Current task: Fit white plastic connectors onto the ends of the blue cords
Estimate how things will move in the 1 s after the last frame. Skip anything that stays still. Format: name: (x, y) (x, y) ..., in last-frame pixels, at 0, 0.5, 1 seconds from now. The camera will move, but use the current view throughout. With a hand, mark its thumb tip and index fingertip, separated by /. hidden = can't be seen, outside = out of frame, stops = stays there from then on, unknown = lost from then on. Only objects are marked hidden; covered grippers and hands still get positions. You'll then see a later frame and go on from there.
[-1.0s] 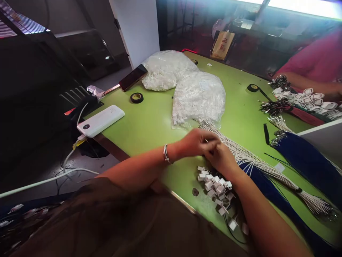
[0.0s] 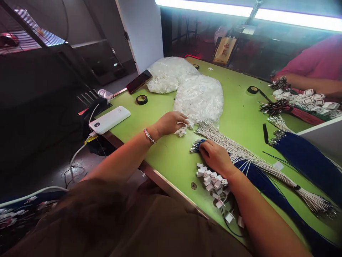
small white plastic connectors: (183, 128) (193, 125) (190, 125)
left hand: (185, 125)/(189, 125) (186, 134)/(189, 136) (184, 130)/(189, 135)

